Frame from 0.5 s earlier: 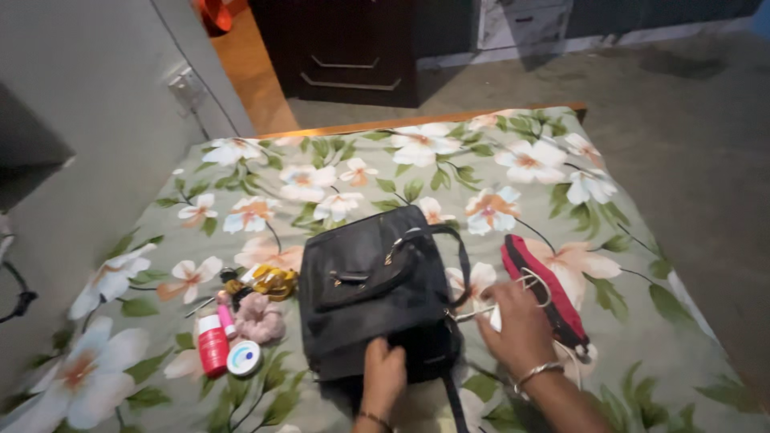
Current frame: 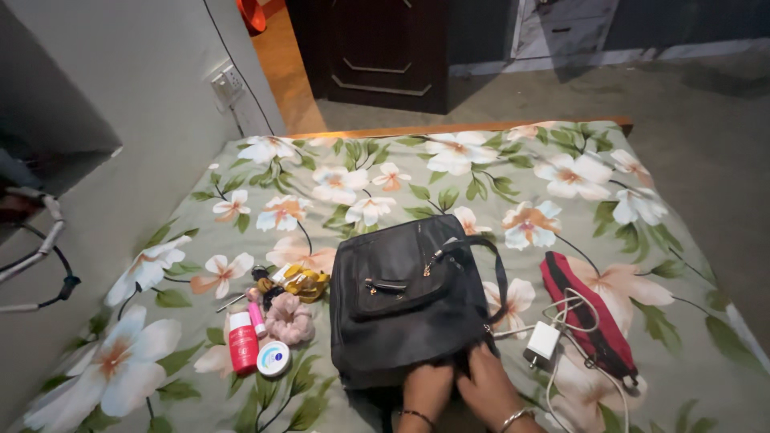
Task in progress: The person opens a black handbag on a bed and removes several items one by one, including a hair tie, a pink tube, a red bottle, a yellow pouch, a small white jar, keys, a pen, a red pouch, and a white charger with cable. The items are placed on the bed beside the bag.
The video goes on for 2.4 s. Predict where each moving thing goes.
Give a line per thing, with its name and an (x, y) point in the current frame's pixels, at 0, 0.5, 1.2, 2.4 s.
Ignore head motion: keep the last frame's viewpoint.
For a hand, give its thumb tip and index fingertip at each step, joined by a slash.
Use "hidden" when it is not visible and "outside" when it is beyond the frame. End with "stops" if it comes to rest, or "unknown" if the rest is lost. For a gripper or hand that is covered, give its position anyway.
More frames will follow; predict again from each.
black cylindrical flask: hidden hidden (435, 400) (692, 261)
left hand: (450, 356)/(443, 351) (462, 325)/(448, 316) (460, 405)/(406, 383) (677, 269)/(654, 248)
right hand: (461, 371)/(462, 335) (479, 370)/(468, 350) outside/(455, 359) (674, 269)/(713, 234)

